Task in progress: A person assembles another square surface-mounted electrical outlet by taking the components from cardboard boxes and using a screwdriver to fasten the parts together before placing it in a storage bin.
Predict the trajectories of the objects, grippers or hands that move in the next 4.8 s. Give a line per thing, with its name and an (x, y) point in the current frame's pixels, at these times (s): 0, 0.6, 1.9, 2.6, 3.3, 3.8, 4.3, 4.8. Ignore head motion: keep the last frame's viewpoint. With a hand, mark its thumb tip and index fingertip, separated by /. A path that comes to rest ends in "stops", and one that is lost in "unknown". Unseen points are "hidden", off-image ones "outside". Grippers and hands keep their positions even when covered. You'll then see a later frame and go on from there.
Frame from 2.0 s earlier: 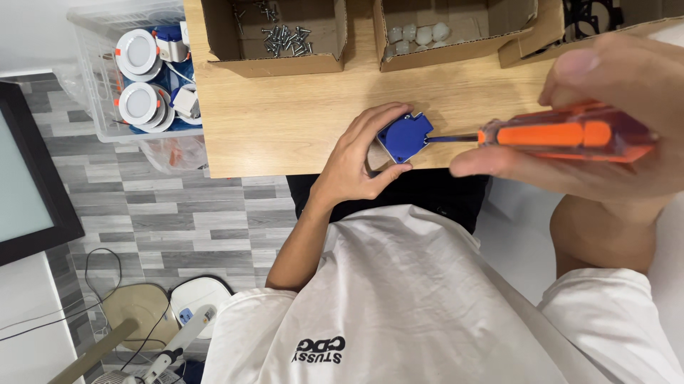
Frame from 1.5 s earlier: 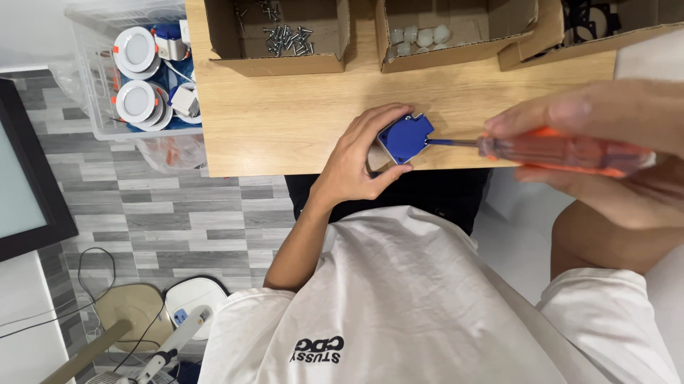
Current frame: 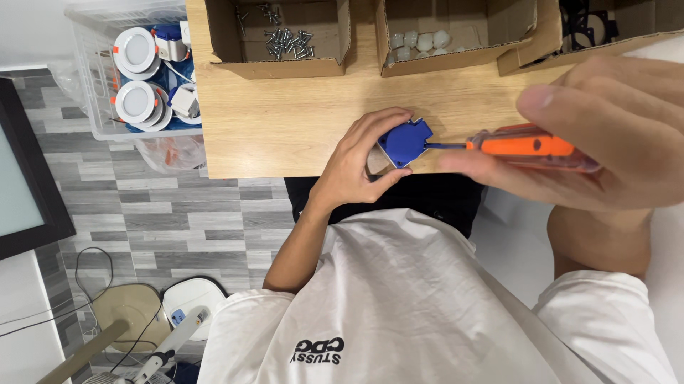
orange-handled screwdriver: (515, 146) (512, 156) (504, 150) (512, 133) (508, 138) (493, 105) (440, 58) (396, 19)
left hand: (415, 175)/(410, 123) (415, 175)/(411, 123) (417, 177)/(411, 124) (418, 178)/(411, 124) (421, 181)/(411, 124) (437, 162)/(395, 121) (434, 159)/(392, 122) (436, 153)/(396, 115)
right hand: (452, 173)/(543, 111) (470, 192)/(510, 148) (446, 184)/(505, 116) (439, 135)/(527, 113) (487, 169)/(493, 119) (451, 131)/(522, 64) unknown

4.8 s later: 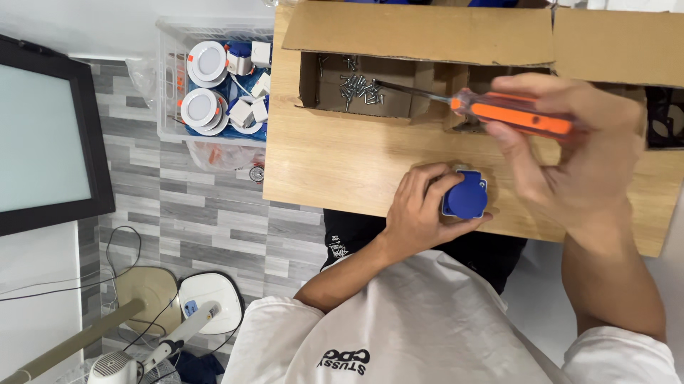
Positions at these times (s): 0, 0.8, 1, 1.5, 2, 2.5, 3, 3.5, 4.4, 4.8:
orange-handled screwdriver: (486, 108) (494, 105) (506, 116) (561, 136) (602, 192) (592, 222) (590, 242) (610, 252) (637, 254) (626, 258)
small silver screw: hidden (387, 81) (395, 88) (411, 99) (411, 144) (411, 185) (418, 198) (441, 221) (489, 221) (491, 223)
left hand: (493, 221)/(461, 181) (493, 219)/(461, 179) (493, 222)/(462, 179) (490, 236)/(461, 177) (408, 188)/(398, 163) (418, 196)/(417, 186) (423, 205)/(425, 198) (438, 227)/(442, 220) (473, 226)/(488, 192) (480, 226)/(485, 189)
right hand: (492, 125)/(531, 116) (504, 122)/(553, 113) (519, 130)/(565, 129) (583, 152)/(666, 152) (662, 222)/outside (659, 252)/outside (660, 281)/(677, 261) outside/(666, 239) outside (594, 282)/(633, 241)

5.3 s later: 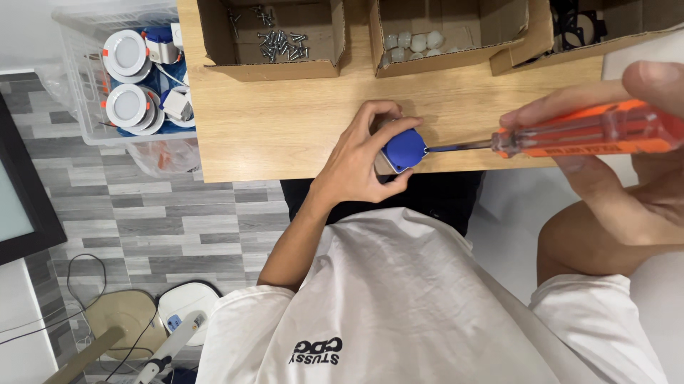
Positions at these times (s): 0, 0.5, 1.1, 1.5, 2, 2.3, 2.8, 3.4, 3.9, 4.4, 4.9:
orange-handled screwdriver: (550, 137) (551, 134) (547, 149) (540, 142) (540, 143) (526, 144) (523, 150) (526, 156) (524, 149) (521, 149) (522, 156)
left hand: (415, 174)/(420, 127) (414, 179)/(418, 131) (422, 183)/(422, 139) stops
right hand: (567, 155)/(635, 73) (491, 133)/(622, 58) (522, 170)/(514, 134) (478, 180)/(588, 87) (503, 174)/(523, 116) (486, 182)/(566, 98) (482, 174)/(558, 113) (505, 194)/(515, 134) (508, 181)/(549, 124) (475, 172)/(552, 106) (455, 181)/(544, 125)

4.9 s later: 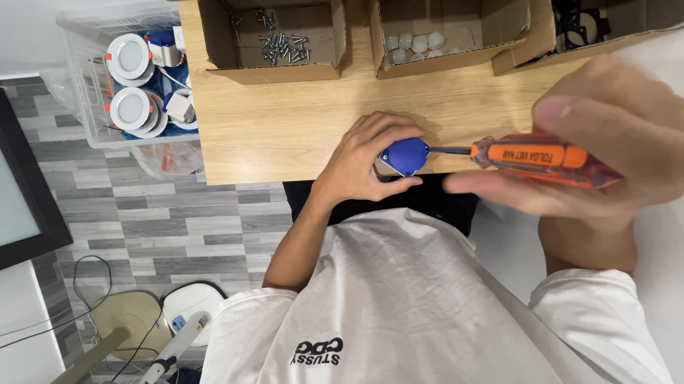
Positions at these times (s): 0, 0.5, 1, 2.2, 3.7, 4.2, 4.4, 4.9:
orange-handled screwdriver: (524, 155) (525, 143) (516, 148) (514, 165) (511, 148) (512, 123) (530, 121) (426, 36)
right hand: (456, 180)/(546, 123) (499, 173)/(529, 109) (443, 189)/(552, 119) (490, 193)/(518, 141) (485, 201)/(531, 91) (455, 157)/(539, 93) (489, 147)/(550, 80) (441, 64)/(488, 31)

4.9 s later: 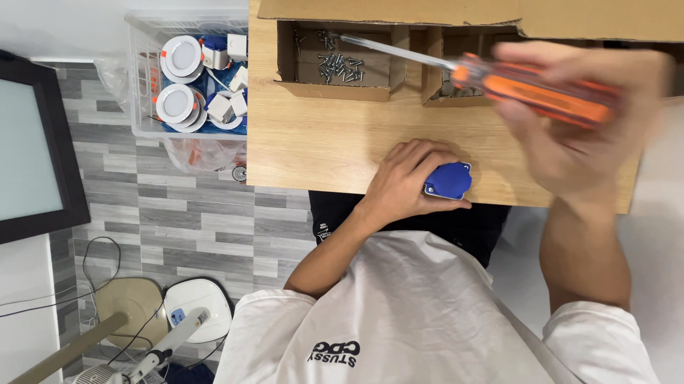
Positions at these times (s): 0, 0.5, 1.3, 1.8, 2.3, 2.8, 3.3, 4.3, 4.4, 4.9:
blue square electrical outlet: (448, 181) (448, 179) (443, 161) stops
orange-handled screwdriver: (492, 79) (412, 56) (509, 78) (551, 163) (536, 179) (537, 186) (539, 190) (531, 203) (529, 203) (545, 207)
small silver screw: hidden (329, 40) (359, 54) (394, 137) (395, 157) (393, 165) (399, 169) (394, 173) (392, 174) (404, 191)
left hand: (472, 212)/(459, 166) (473, 210)/(457, 165) (463, 195)/(442, 137) (395, 157)/(385, 138) (401, 167)/(394, 158) (398, 176)/(387, 168) (398, 180)/(399, 177) (397, 185)/(389, 179) (396, 185)/(388, 180) (404, 198)/(397, 199)
right hand: (503, 104)/(553, 82) (419, 72)/(443, 57) (546, 95)/(596, 81) (598, 180)/(635, 171) (580, 196)/(609, 186) (585, 206)/(614, 194) (588, 209)/(620, 196) (578, 226)/(610, 212) (577, 227)/(609, 213) (592, 230)/(636, 209)

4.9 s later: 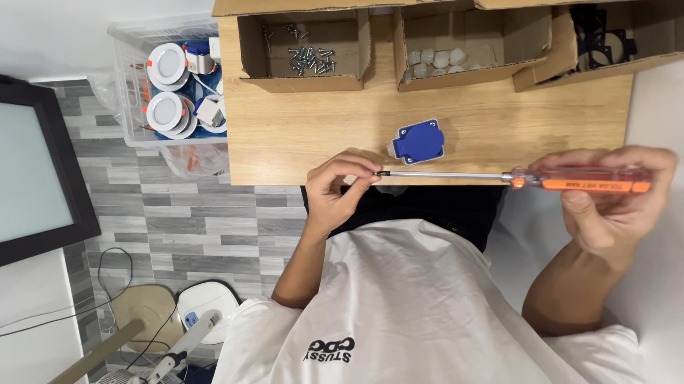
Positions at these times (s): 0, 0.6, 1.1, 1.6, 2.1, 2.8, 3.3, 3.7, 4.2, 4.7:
orange-handled screwdriver: (524, 178) (604, 141) (592, 110) (548, 95) (554, 109) (544, 120) (538, 123) (550, 127) (540, 111) (530, 126)
small silver screw: (376, 173) (463, 168) (454, 144) stops
left hand: (379, 180)/(372, 182) (422, 173)/(442, 131) (436, 176)/(429, 123) stops
right hand: (573, 198)/(616, 171) outside/(676, 98) (619, 114)/outside (535, 108)/(617, 37) (472, 127)/(587, 42) (498, 144)/(558, 78) (471, 157)/(558, 69) (540, 153)/(555, 72) (464, 133)/(563, 58) (518, 150)/(531, 72)

